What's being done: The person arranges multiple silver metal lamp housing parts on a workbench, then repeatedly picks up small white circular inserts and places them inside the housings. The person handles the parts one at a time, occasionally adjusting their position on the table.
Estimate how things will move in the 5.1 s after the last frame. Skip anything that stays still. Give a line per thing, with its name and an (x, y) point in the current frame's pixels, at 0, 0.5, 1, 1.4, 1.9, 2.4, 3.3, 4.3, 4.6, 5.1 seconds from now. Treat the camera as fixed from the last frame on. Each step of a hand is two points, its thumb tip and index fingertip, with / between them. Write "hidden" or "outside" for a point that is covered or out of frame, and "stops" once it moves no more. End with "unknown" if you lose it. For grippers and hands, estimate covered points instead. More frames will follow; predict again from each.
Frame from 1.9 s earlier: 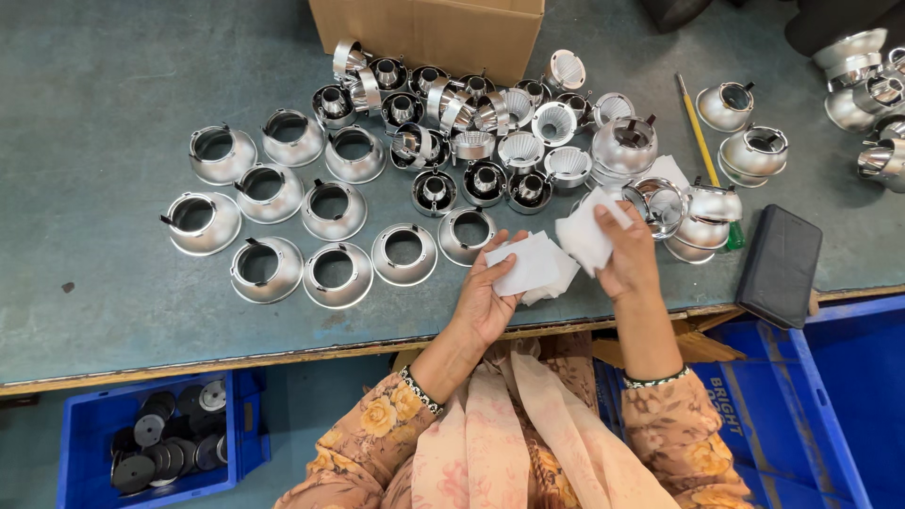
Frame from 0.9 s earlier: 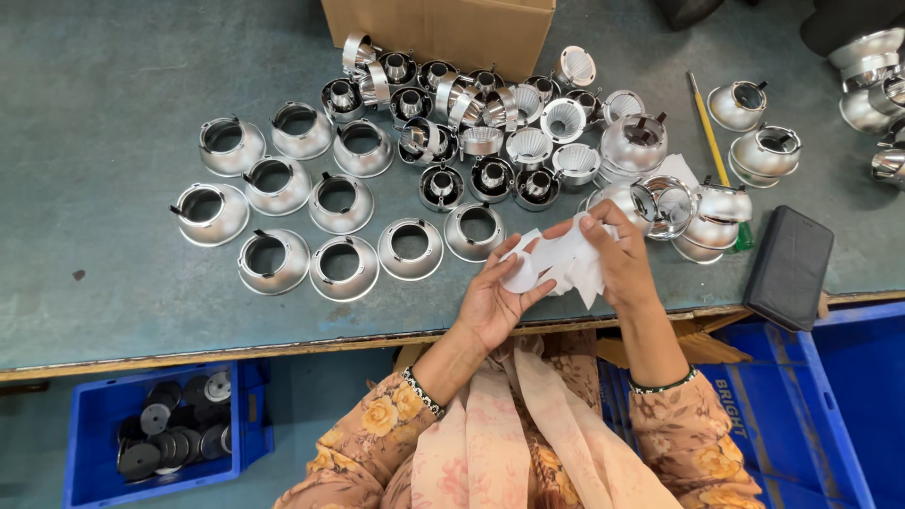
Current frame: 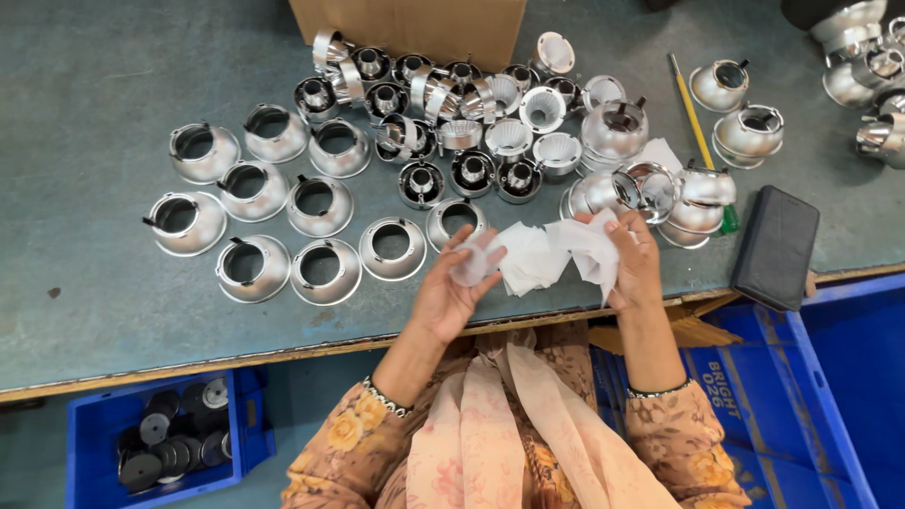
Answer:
stack of white paper sheets: (530, 257) (530, 257) (530, 257) (530, 257) (530, 257) (530, 257) (530, 257) (530, 257) (525, 268) (532, 291)
bunch of white paper scraps: (591, 250) (551, 293) (511, 314) (613, 346) (598, 362) (651, 363) hidden hidden hidden hidden
translucent round inserts: (471, 264) (450, 276) (467, 290) (452, 295) stops
left hand: (464, 251)/(471, 230) (453, 272)/(454, 253) (466, 298)/(466, 264) (521, 337)/(527, 295) (602, 359)/(607, 348) (658, 390)/(677, 364) (571, 389)/(577, 365) (511, 297)/(515, 269) (515, 278)/(509, 241) (534, 296)/(525, 251)
right hand: (608, 220)/(610, 227) (538, 261)/(538, 260) (490, 274)/(491, 258) (642, 305)/(624, 310) (619, 345)/(593, 329) (659, 370)/(661, 356) (646, 302)/(644, 284) (542, 287)/(545, 232) (568, 295)/(560, 279) (559, 317)/(555, 291)

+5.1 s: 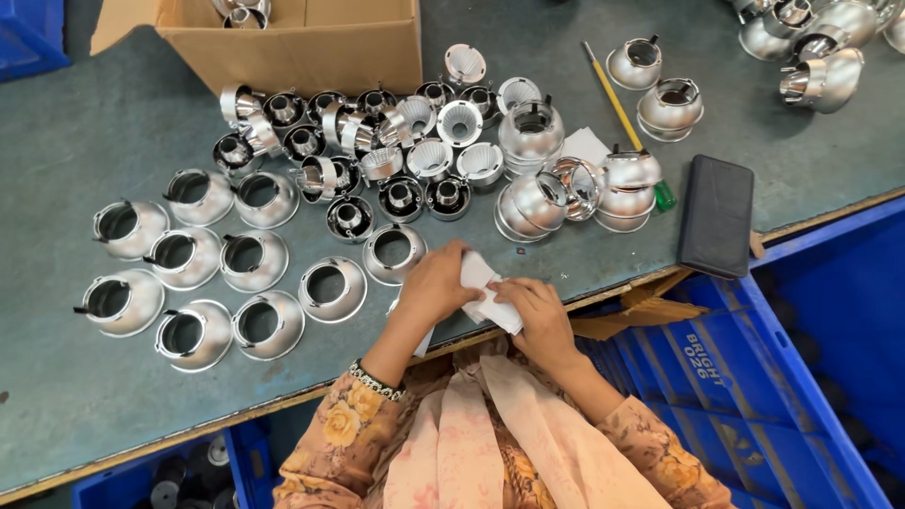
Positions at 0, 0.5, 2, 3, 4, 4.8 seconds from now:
stack of white paper sheets: (486, 290) (484, 289) (487, 299) (472, 298) (449, 282) (448, 280)
small stack of white paper sheets: hidden hidden (559, 314) (470, 276) stops
left hand: (480, 298)/(465, 255) (482, 284)/(475, 269) (470, 303)/(461, 268) (457, 314)/(443, 260) (391, 288)/(427, 267) (390, 286)/(423, 264)
right hand: (506, 315)/(494, 291) (532, 334)/(526, 314) (574, 311)/(557, 305) (484, 305)/(482, 290) (442, 290)/(447, 287) (445, 271)/(451, 268)

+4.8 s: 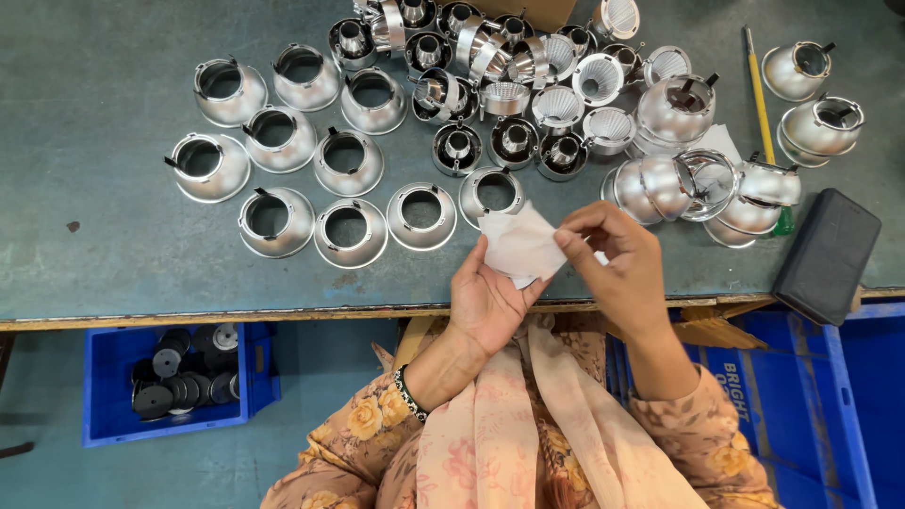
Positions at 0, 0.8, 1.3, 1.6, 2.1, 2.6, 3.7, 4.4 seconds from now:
stack of white paper sheets: (520, 246) (518, 244) (514, 243) (521, 238) (529, 251) (534, 262) (543, 256) (540, 254)
bunch of white paper scraps: hidden hidden (565, 220) (618, 244) (579, 261) (605, 260) (606, 284) (592, 285)
left hand: (480, 235)/(518, 221) (481, 237)/(521, 221) (482, 237)/(517, 220) (485, 238)/(516, 223) (494, 245)/(524, 235) (509, 250)/(528, 236) (496, 241)/(530, 225) (495, 243)/(524, 226)
right hand: (559, 235)/(565, 233) (552, 240)/(557, 234) (603, 199)/(602, 197) (636, 210)/(618, 209) (561, 227)/(579, 239) (568, 252)/(571, 237) (597, 245)/(596, 255) (580, 239)/(578, 239)

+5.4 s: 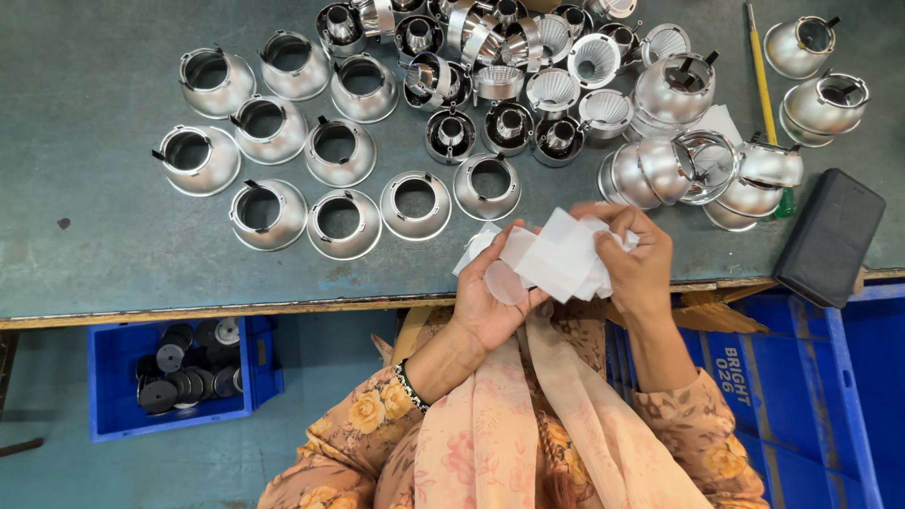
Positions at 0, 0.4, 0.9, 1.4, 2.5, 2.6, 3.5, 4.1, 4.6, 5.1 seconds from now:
stack of white paper sheets: (537, 254) (528, 254) (525, 254) (551, 234) hidden hidden hidden hidden hidden hidden
small stack of white paper sheets: (601, 230) (601, 230) (601, 230) (601, 230) (601, 230) (601, 230) (636, 228) (658, 249) (624, 260) (615, 265)
bunch of white paper scraps: (600, 269) (595, 282) (575, 272) (585, 267) (655, 273) (659, 276) (624, 282) (616, 320) (616, 318) (603, 312)
translucent round inserts: (503, 283) (500, 281) (500, 280) (506, 275) (504, 272) (503, 271) (515, 298) hidden hidden hidden
left hand: (497, 237)/(520, 223) (493, 235)/(514, 222) (495, 234)/(515, 230) (493, 235)/(517, 221) (491, 237)/(514, 223) (488, 236)/(512, 229) (533, 270)/(544, 269) (566, 285)/(559, 290) stops
right hand: (598, 240)/(613, 249) (568, 259)/(573, 245) (548, 253)/(558, 246) (593, 229)/(601, 230) (681, 221)/(671, 223) (682, 244)/(673, 242) (601, 235)/(624, 236) (614, 256)/(630, 247) (587, 286)/(588, 276) (577, 294)/(582, 283)

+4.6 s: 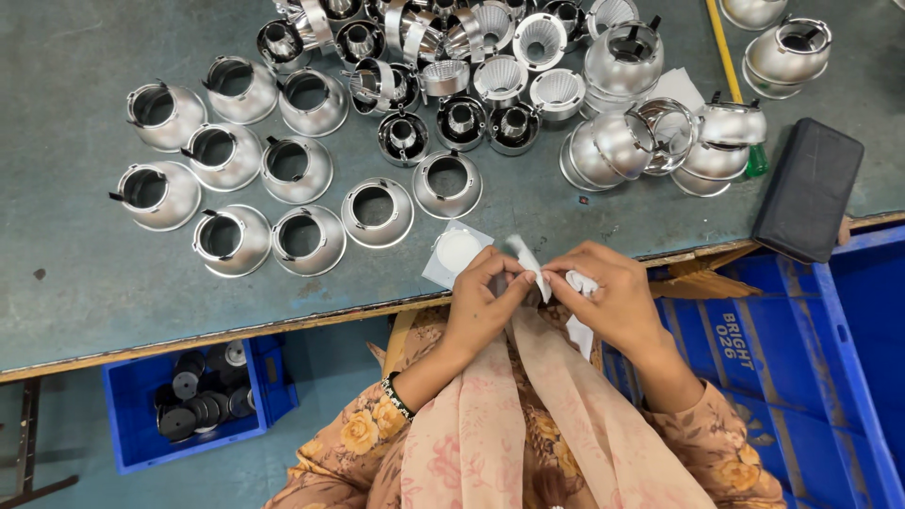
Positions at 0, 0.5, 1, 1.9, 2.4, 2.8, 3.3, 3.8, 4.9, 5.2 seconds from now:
small stack of white paper sheets: (529, 266) (524, 271) (523, 270) (557, 256) (537, 258) (591, 244) (572, 274) (586, 266) (564, 275) (548, 272)
bunch of white paper scraps: (581, 304) (570, 299) (561, 293) (704, 278) hidden hidden hidden hidden hidden hidden
left hand: (530, 278)/(523, 278) (529, 281)/(519, 277) (531, 277)/(519, 277) (527, 254)/(518, 253) (518, 267)/(506, 270) (556, 252)/(545, 252) (547, 276)/(536, 277) (549, 273)/(538, 271) (532, 279)/(516, 278) (520, 270)/(511, 272)
right hand: (548, 276)/(549, 265) (541, 284)/(546, 272) (548, 277)/(556, 270) (757, 275)/(749, 278) (749, 223)/(784, 238) (673, 204)/(695, 190) (665, 192)/(678, 178) (676, 237)/(682, 223) (665, 228)/(676, 201) (678, 264)/(694, 260)

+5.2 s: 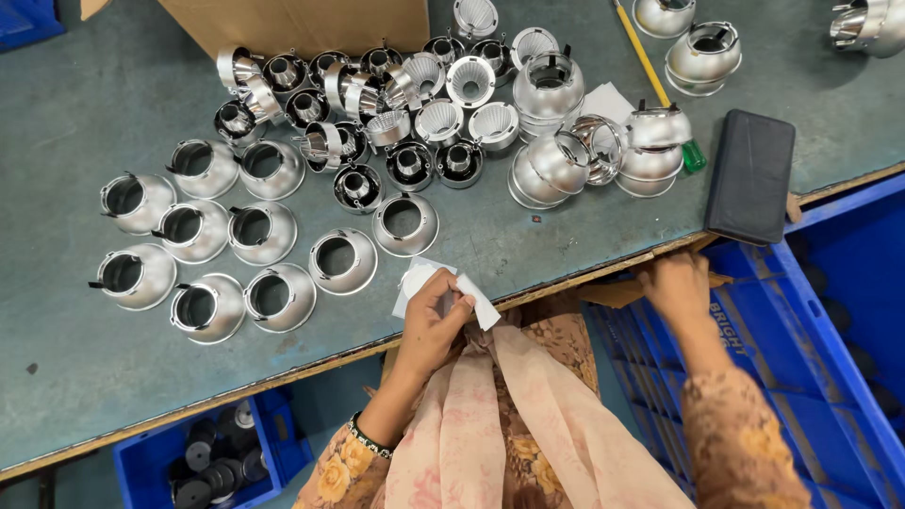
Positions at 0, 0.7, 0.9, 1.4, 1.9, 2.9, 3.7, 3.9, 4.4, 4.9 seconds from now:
small stack of white paper sheets: (477, 301) (498, 297) (493, 278) (490, 298) (481, 283) (499, 274) (478, 262) (476, 266) (480, 273) (479, 275)
translucent round inserts: hidden hidden (457, 326) (468, 327) (468, 318) (469, 311) (466, 306) stops
left hand: (469, 301)/(461, 303) (466, 302)/(467, 300) (453, 291)/(468, 283) (481, 295)/(501, 283) (476, 279)/(479, 273) (474, 274)/(486, 254) (459, 268)/(466, 249) (445, 263)/(463, 242) (451, 264)/(460, 251) (443, 264)/(462, 252)
right hand: (640, 273)/(655, 267) (534, 287)/(526, 270) (526, 279)/(526, 260) (525, 279)/(512, 257) (502, 261)/(505, 258) (498, 235)/(502, 241) (511, 265)/(513, 263) (504, 269)/(509, 266) (480, 270)/(486, 238) (476, 261)/(479, 255)

